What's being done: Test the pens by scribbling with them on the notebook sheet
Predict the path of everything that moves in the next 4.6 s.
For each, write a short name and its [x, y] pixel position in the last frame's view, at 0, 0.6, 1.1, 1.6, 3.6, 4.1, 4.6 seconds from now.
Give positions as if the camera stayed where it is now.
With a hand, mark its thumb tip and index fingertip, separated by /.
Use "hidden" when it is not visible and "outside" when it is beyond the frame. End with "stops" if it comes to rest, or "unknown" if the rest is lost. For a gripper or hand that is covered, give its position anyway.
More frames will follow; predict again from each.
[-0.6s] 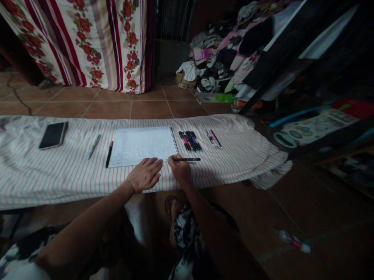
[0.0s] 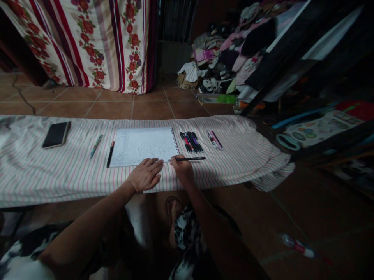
black pen: [191, 159] [188, 159] [198, 158] [205, 159] hidden hidden [178, 146]
right hand: [173, 159]/[172, 160] [172, 159]/[171, 161] [179, 156]/[177, 160] [186, 153]/[184, 157] unknown

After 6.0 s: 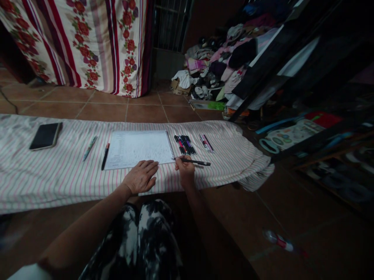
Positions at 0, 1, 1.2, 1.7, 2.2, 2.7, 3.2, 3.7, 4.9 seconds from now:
black pen: [194, 162] [189, 162] [189, 162] [187, 162] [195, 161] [200, 163] [202, 145] [195, 142] [193, 144]
right hand: [177, 158]/[178, 158] [173, 161]/[174, 162] [173, 161]/[173, 162] [172, 162]/[172, 162] [177, 158]/[178, 159] [181, 159]/[182, 159] [198, 159]/[200, 159] [197, 154]/[198, 152] [198, 148]/[196, 146]

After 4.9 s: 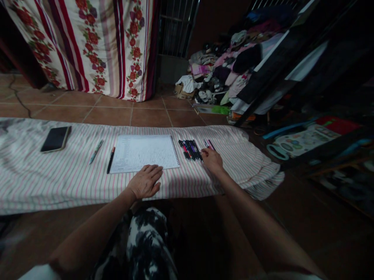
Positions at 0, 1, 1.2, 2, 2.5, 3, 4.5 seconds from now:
pale green and blue pen: [96, 152] [96, 152] [93, 152] [87, 150] [91, 203] outside outside
left hand: [160, 184]/[164, 173] [102, 165]/[104, 159] [89, 160]/[90, 157] [87, 148]/[90, 148] [104, 214]/[96, 210] outside outside

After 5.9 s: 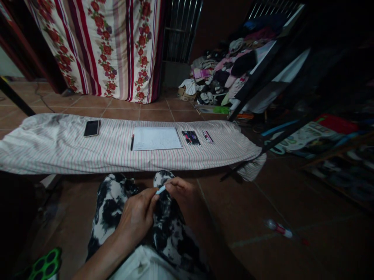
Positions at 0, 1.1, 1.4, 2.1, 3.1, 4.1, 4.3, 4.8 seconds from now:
pale green and blue pen: [158, 192] [156, 191] [157, 179] [158, 135] stops
small pale pen cap: [163, 188] [160, 187] [161, 176] [161, 133] stops
left hand: [156, 195]/[162, 192] [156, 192]/[156, 195] [157, 180]/[160, 182] [157, 137]/[158, 139] stops
right hand: [167, 185]/[165, 189] [162, 182]/[160, 184] [165, 171]/[161, 172] [162, 129]/[162, 133] stops

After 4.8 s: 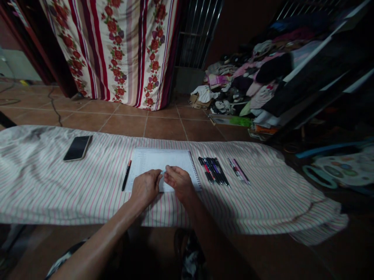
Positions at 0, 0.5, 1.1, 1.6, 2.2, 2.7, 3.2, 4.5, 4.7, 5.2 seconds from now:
pale green and blue pen: [162, 173] [160, 173] [161, 173] [161, 174] [160, 174] [160, 173] [160, 175] [154, 178] [154, 178] [158, 175]
small pale pen cap: [165, 170] [165, 170] [164, 171] [165, 171] [164, 171] [165, 170] [166, 169] [173, 166] [175, 166] [192, 167]
right hand: [165, 165]/[167, 170] [166, 166]/[166, 169] [164, 166]/[166, 172] [167, 166]/[167, 170] [166, 167]/[166, 171] [168, 168]/[167, 168] [168, 166]/[167, 166] [175, 165]/[174, 164] [176, 166]/[176, 164] [192, 167]/[191, 165]

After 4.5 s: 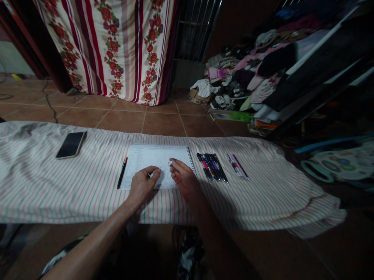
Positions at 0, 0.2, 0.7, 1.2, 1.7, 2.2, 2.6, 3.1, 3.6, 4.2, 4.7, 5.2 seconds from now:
small pale pen cap: [170, 163] [172, 163] [190, 163] [188, 165] [186, 166] [184, 166] [183, 166] [179, 164] [166, 171] stops
right hand: [172, 162]/[171, 160] [174, 162]/[173, 160] [190, 163]/[189, 161] [188, 167]/[186, 165] [184, 167]/[184, 164] [183, 168]/[183, 164] [181, 168]/[181, 165] [179, 165]/[176, 162] [167, 173]/[164, 170] stops

